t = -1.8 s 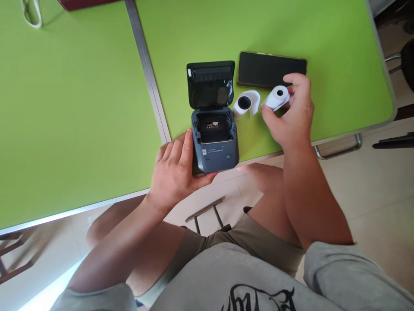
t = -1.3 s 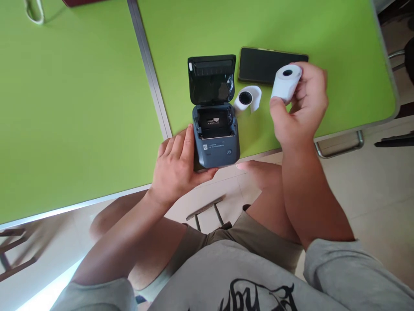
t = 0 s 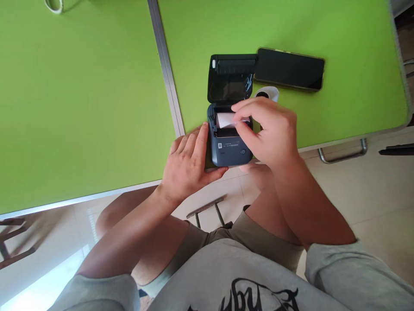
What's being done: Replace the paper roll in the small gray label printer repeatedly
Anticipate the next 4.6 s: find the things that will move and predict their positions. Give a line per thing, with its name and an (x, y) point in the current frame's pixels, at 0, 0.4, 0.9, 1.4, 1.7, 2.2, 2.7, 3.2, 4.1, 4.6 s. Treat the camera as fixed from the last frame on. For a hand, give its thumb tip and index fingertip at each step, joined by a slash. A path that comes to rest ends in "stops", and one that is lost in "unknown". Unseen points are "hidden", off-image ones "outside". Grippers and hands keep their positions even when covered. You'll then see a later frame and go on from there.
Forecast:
white paper roll with narrow core: (228, 120) (229, 129) (232, 131) (232, 132) hidden hidden hidden hidden (232, 124) (228, 126)
left hand: (230, 169)/(209, 121) (227, 165)/(228, 137) (227, 167)/(232, 143) (227, 166)/(230, 143) (225, 165)/(229, 144) (224, 163)/(223, 134) (226, 164)/(214, 124) (230, 166)/(208, 123) stops
right hand: (241, 118)/(234, 128) (235, 145)/(234, 149) (242, 107)/(262, 60) (256, 90)/(273, 45) (260, 109)/(273, 129) (239, 127)/(266, 136) (245, 120)/(264, 140) (258, 117)/(259, 141) (240, 101)/(243, 100) (239, 125)/(227, 113)

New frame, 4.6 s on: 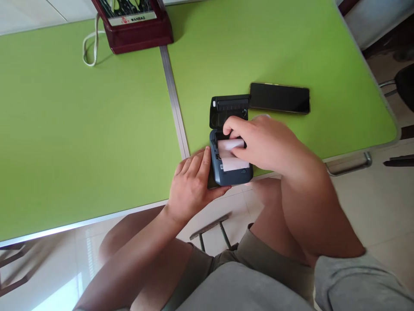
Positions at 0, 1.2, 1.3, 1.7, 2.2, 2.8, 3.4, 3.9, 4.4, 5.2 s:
white paper roll with narrow core: (230, 149) (289, 116) stops
white paper roll with wide black core: (258, 125) (258, 125) (258, 125) (258, 129) (257, 134) (257, 129) (236, 137) (232, 153) (234, 154) hidden
left hand: (233, 186)/(211, 148) (233, 188)/(212, 145) (233, 188)/(213, 146) (234, 187)/(212, 146) (235, 188)/(212, 146) (235, 189)/(211, 146) (233, 185)/(213, 147) (232, 185)/(223, 152) (228, 185)/(231, 163) (230, 184)/(223, 154)
right hand: (240, 147)/(229, 137) (259, 134)/(256, 125) (257, 133)/(249, 123) (253, 135)/(250, 118) (252, 140)/(250, 127) (258, 137)/(253, 123) (241, 141)/(234, 136) (238, 161)/(238, 165) (261, 126)/(257, 100) (229, 151)/(224, 130)

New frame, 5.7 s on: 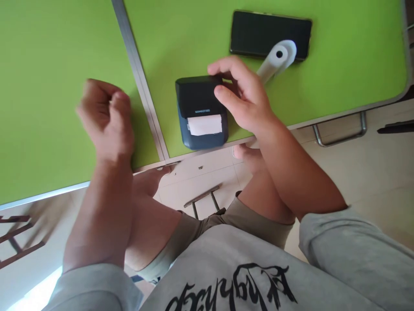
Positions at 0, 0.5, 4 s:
right hand: (210, 88)/(205, 76) (217, 85)/(213, 87) (233, 64)/(203, 70)

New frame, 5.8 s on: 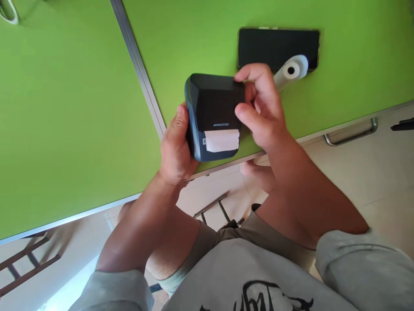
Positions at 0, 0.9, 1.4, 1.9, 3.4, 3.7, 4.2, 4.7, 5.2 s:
small gray label printer: (215, 117) (205, 123) (207, 123) (206, 119) (205, 124) stops
white paper roll with narrow core: (289, 73) (289, 73) (289, 73) (289, 73) (289, 73) (289, 73) (289, 73) (289, 73) (280, 79)
white paper roll with wide black core: hidden hidden (208, 127) (208, 127) (252, 71) (245, 81) (243, 96) (250, 88) (239, 81)
right hand: (236, 111)/(235, 84) (213, 140)/(212, 93) (210, 107)/(217, 81) unknown

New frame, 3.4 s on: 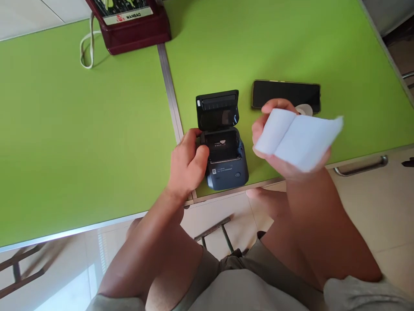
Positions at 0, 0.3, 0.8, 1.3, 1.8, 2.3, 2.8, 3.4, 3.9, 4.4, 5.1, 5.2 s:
white paper roll with narrow core: (303, 111) (303, 111) (303, 111) (303, 111) (294, 118) (299, 121) (225, 139) (219, 151) (221, 157) hidden hidden hidden
white paper roll with wide black core: (275, 132) (263, 127) (258, 133) (265, 128) (257, 125) stops
left hand: (203, 147)/(204, 140) (203, 147)/(205, 141) (203, 146)/(205, 140) (203, 144)/(206, 139) (202, 144)/(205, 139) (201, 144)/(205, 138) (198, 146)/(201, 133) (197, 138)/(202, 128) (192, 131)/(201, 116) unknown
right hand: (304, 125)/(264, 117) (254, 123)/(257, 114) (245, 137)/(247, 122) (251, 134)/(260, 111) (287, 127)/(300, 97) (279, 126)/(306, 96) (231, 144)/(226, 137) (235, 150)/(231, 157) (239, 170)/(240, 179) (237, 171)/(240, 183) (230, 149)/(256, 155) (230, 150)/(255, 154)

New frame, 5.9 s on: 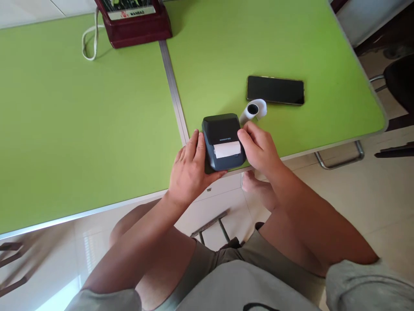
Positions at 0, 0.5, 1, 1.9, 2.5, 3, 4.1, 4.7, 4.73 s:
white paper roll with narrow core: hidden hidden (225, 136) (247, 126) (280, 101) hidden (278, 104) stops
white paper roll with wide black core: (252, 111) (252, 111) (252, 111) (252, 111) (252, 111) (252, 110) (228, 124) (227, 120) (224, 120)
right hand: (236, 131)/(246, 141) (230, 142)/(244, 140) (236, 118)/(245, 115) (253, 131)/(244, 106) (267, 110)/(271, 101) (254, 118)/(247, 95) (232, 127)/(219, 114) (229, 123)/(233, 130) (228, 124)/(232, 130)

